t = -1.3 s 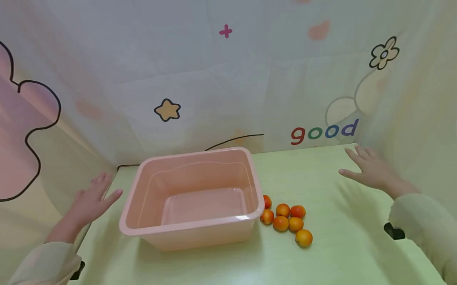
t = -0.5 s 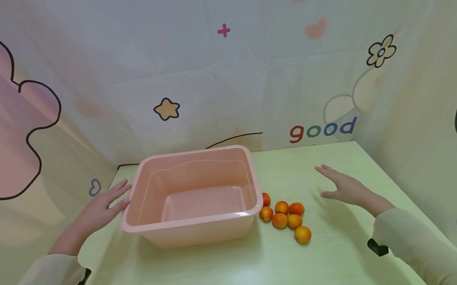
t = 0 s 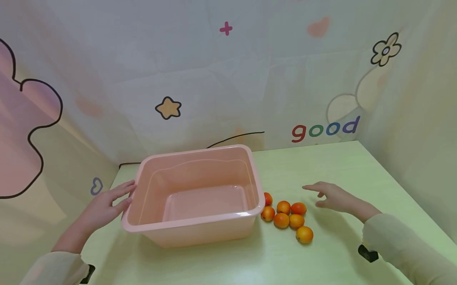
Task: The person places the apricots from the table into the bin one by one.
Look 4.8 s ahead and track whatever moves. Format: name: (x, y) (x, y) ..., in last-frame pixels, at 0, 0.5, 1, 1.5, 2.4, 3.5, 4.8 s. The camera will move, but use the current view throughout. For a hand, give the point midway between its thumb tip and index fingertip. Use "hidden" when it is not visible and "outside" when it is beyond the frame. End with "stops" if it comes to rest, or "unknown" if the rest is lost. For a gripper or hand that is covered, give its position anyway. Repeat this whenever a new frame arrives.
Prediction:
red-orange apricot: (298, 208) (298, 208) (299, 209) (301, 210) (302, 185) (253, 154) (204, 163)
right hand: (305, 192) (296, 202) (294, 205) (296, 206) (296, 181) (250, 154) (205, 163)

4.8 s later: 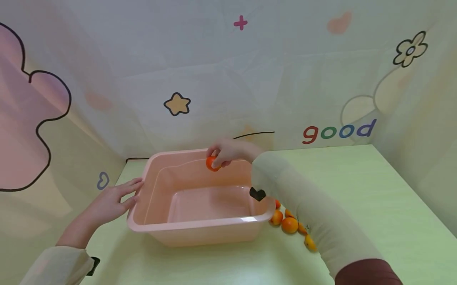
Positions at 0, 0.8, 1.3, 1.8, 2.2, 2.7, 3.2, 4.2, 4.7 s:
red-orange apricot: (213, 163) (210, 187) (214, 197) (217, 206) stops
right hand: (213, 162) (212, 186) (216, 193) unknown

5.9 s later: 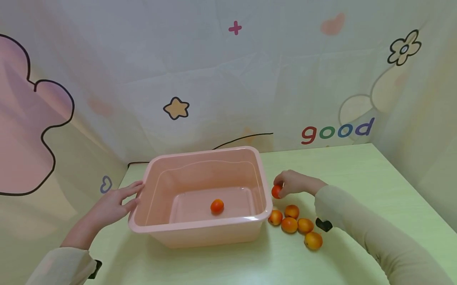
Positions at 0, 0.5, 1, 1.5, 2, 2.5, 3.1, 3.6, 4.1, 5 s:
red-orange apricot: (277, 192) (281, 178) (277, 163) (264, 152) (240, 154) (220, 163) (209, 174) (204, 185) (202, 194) (201, 215)
right hand: (275, 190) (279, 177) (276, 163) (265, 154) (245, 155) (225, 163) (213, 174) (207, 183) (206, 190) (204, 194)

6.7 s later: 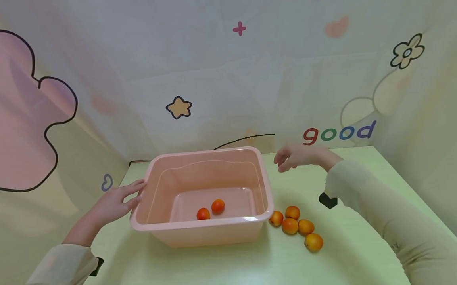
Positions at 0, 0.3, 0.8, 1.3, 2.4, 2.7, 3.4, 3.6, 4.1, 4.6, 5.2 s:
yellow-orange apricot: (292, 213) (292, 213) (292, 213) (293, 211) (293, 188) (291, 176) (276, 155) (268, 153) (246, 155) (226, 162) (210, 172)
right hand: (275, 167) (282, 183) (285, 200) (287, 206) (289, 186) (288, 175) (275, 156) (268, 154) (248, 157) (229, 164) (216, 174)

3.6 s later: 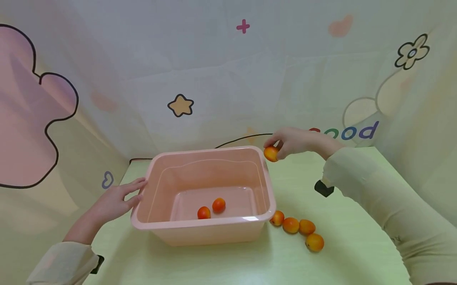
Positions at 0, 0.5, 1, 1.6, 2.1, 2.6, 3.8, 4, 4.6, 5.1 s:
yellow-orange apricot: (271, 154) (249, 155) (229, 162) (213, 172) (207, 183) (204, 188) (207, 199) stops
right hand: (270, 154) (250, 156) (231, 163) (217, 173) (210, 184) (209, 187) (215, 172) (223, 164) (257, 145) (274, 164)

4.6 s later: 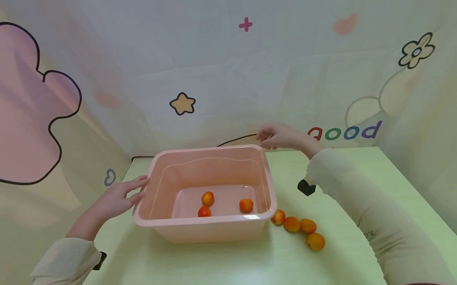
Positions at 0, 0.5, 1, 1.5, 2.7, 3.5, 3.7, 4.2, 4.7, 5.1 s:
orange apricot with red blush: (278, 217) (278, 217) (278, 217) (278, 217) (280, 207) (283, 176) (282, 168) (277, 156) (253, 154) (233, 158)
right hand: (259, 144) (275, 163) (274, 188) (268, 203) (278, 206) (281, 176) (280, 169) (275, 160) (255, 157) (238, 162)

